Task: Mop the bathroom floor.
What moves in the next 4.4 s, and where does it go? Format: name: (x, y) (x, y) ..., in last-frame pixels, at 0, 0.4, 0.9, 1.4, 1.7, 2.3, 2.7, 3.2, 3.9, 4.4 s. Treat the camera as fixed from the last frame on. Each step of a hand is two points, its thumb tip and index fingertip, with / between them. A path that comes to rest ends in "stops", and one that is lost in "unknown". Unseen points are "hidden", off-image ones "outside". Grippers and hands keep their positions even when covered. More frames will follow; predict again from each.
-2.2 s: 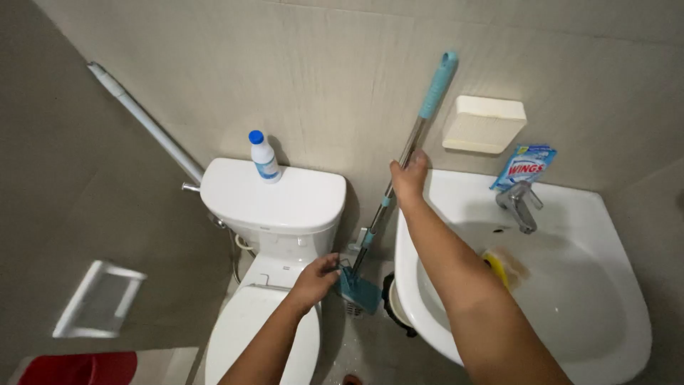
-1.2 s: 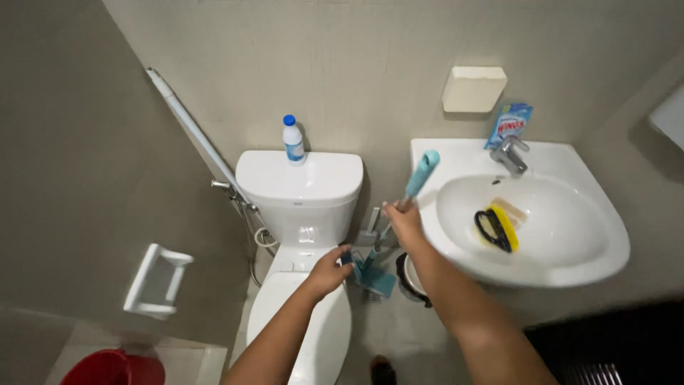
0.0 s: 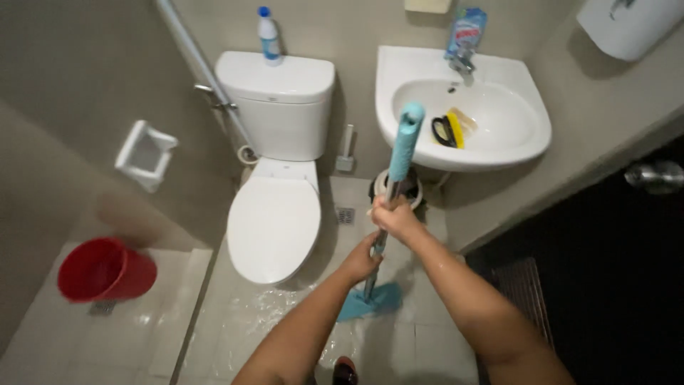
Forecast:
teal flat mop with metal handle: (382, 237) (320, 250) (192, 295) outside outside outside outside outside outside outside
left hand: (384, 257)/(380, 230) (333, 261)/(329, 250) (219, 294)/(214, 288) (61, 373)/(49, 360) outside outside outside outside outside outside
right hand: (376, 208)/(378, 216) (291, 241)/(305, 245) (148, 292)/(161, 298) outside outside outside outside outside outside outside

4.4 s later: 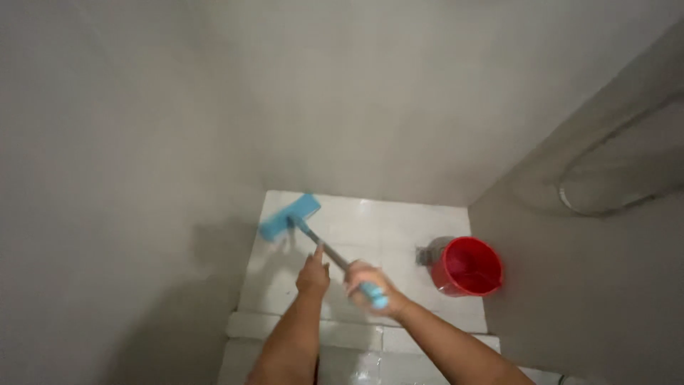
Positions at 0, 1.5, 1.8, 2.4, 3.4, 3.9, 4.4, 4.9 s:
teal flat mop with metal handle: (325, 248) (377, 234) (439, 249) (407, 277) (357, 246) (423, 269) (516, 279) (467, 265)
left hand: (325, 264)/(320, 244) (388, 239)/(387, 232) (447, 254)/(450, 242) (418, 273)/(420, 268) (361, 251)/(357, 244) (431, 275)/(427, 264) (521, 281)/(512, 268) (462, 265)/(461, 258)
right hand: (348, 296)/(352, 292) (432, 226)/(441, 231) (524, 246)/(535, 248) (501, 272)/(510, 272) (409, 215)/(417, 229) (521, 260)/(532, 274) (659, 260)/(673, 279) (560, 234)/(572, 241)

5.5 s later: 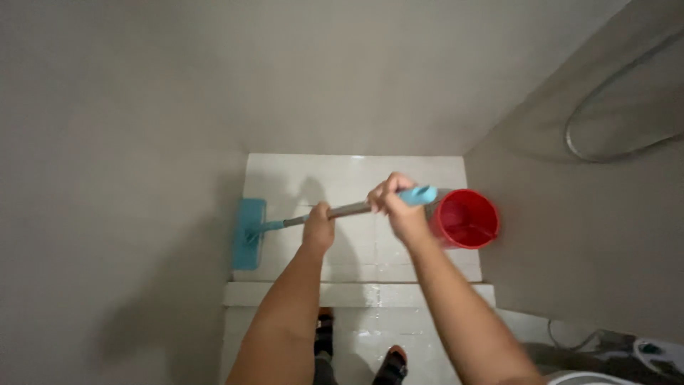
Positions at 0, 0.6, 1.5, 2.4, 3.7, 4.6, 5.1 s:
teal flat mop with metal handle: (331, 214) (355, 191) (332, 170) (429, 149) (347, 176) (374, 178) (456, 193)
left hand: (333, 214)/(331, 216) (366, 197)/(364, 188) (329, 179)/(333, 174) (433, 154)/(432, 151) (351, 186)/(349, 178) (380, 192)/(374, 184) (458, 204)/(451, 192)
right hand: (382, 188)/(391, 197) (432, 145)/(438, 145) (389, 148)/(393, 147) (523, 108)/(531, 115) (410, 157)/(417, 156) (445, 169)/(450, 165) (558, 175)/(567, 176)

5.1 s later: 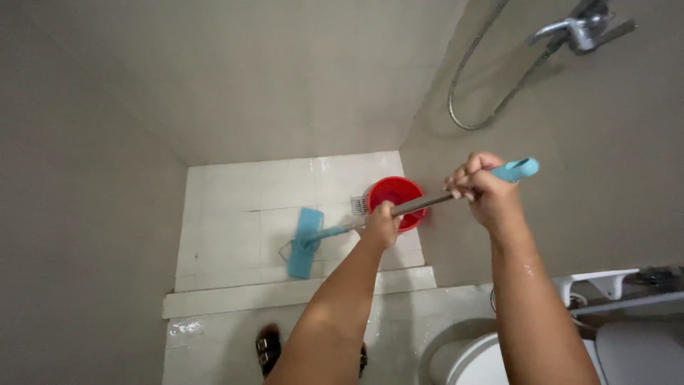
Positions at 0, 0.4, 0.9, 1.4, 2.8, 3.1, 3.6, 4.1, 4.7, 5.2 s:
teal flat mop with metal handle: (389, 213) (383, 218) (326, 215) (295, 232) (379, 203) (323, 205) (270, 234) (283, 229) (431, 224) (438, 247)
left hand: (399, 218)/(390, 207) (392, 224)/(385, 216) (334, 221)/(328, 212) (315, 248)/(300, 222) (398, 207)/(397, 197) (337, 209)/(336, 198) (286, 236)/(290, 232) (297, 232)/(301, 230) (439, 228)/(441, 218) (442, 252)/(449, 244)
right hand: (471, 181)/(479, 181) (457, 190)/(467, 190) (381, 194)/(387, 191) (343, 220)/(350, 223) (457, 172)/(462, 173) (374, 178)/(382, 176) (320, 222)/(328, 225) (336, 217)/(341, 215) (525, 220)/(535, 221) (527, 268)/(534, 280)

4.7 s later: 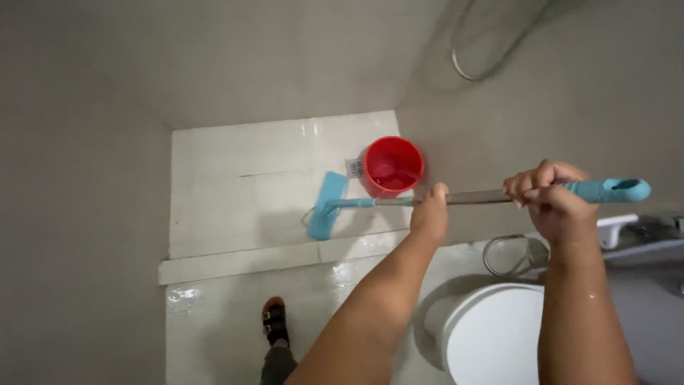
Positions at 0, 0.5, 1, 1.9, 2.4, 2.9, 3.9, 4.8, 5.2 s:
teal flat mop with metal handle: (434, 199) (439, 222) (335, 181) (400, 184) (274, 179) (253, 181) (446, 212) (274, 178) (234, 169)
left hand: (440, 202)/(442, 192) (442, 227)/(449, 219) (349, 214)/(357, 186) (403, 189)/(411, 178) (280, 181)/(282, 181) (261, 189)/(264, 188) (458, 222)/(455, 214) (297, 197)/(283, 172) (268, 187)/(248, 169)
right hand: (539, 197)/(550, 198) (536, 248)/(543, 260) (374, 204)/(381, 205) (484, 171)/(490, 169) (314, 189)/(319, 187) (295, 189)/(295, 189) (556, 220)/(560, 215) (326, 180)/(327, 181) (271, 179)/(275, 176)

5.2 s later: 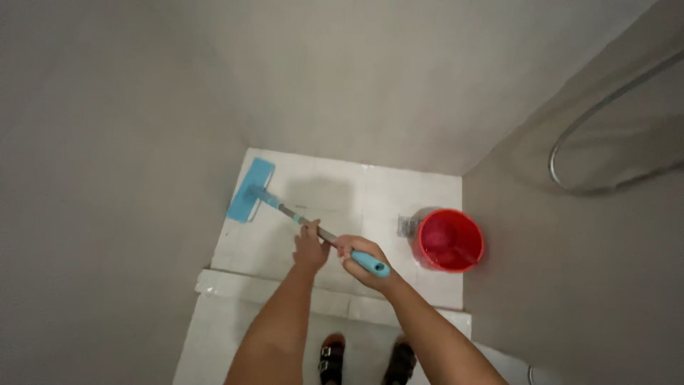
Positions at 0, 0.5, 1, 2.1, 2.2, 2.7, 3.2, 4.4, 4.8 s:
teal flat mop with metal handle: (308, 225) (397, 201) (503, 258) (276, 254) (278, 246) (355, 207) (343, 200) (337, 222) (284, 210)
left hand: (330, 244)/(317, 221) (414, 212)/(399, 194) (527, 269)/(513, 250) (298, 260)/(298, 249) (303, 253)/(299, 242) (380, 203)/(374, 199) (362, 201)/(357, 193) (349, 229)/(353, 227) (306, 233)/(299, 206)
right hand: (344, 257)/(349, 256) (451, 206)/(454, 206) (600, 267)/(598, 272) (322, 269)/(325, 268) (327, 259)/(328, 259) (407, 176)/(406, 174) (377, 175)/(379, 174) (387, 222)/(389, 219) (317, 218)/(320, 217)

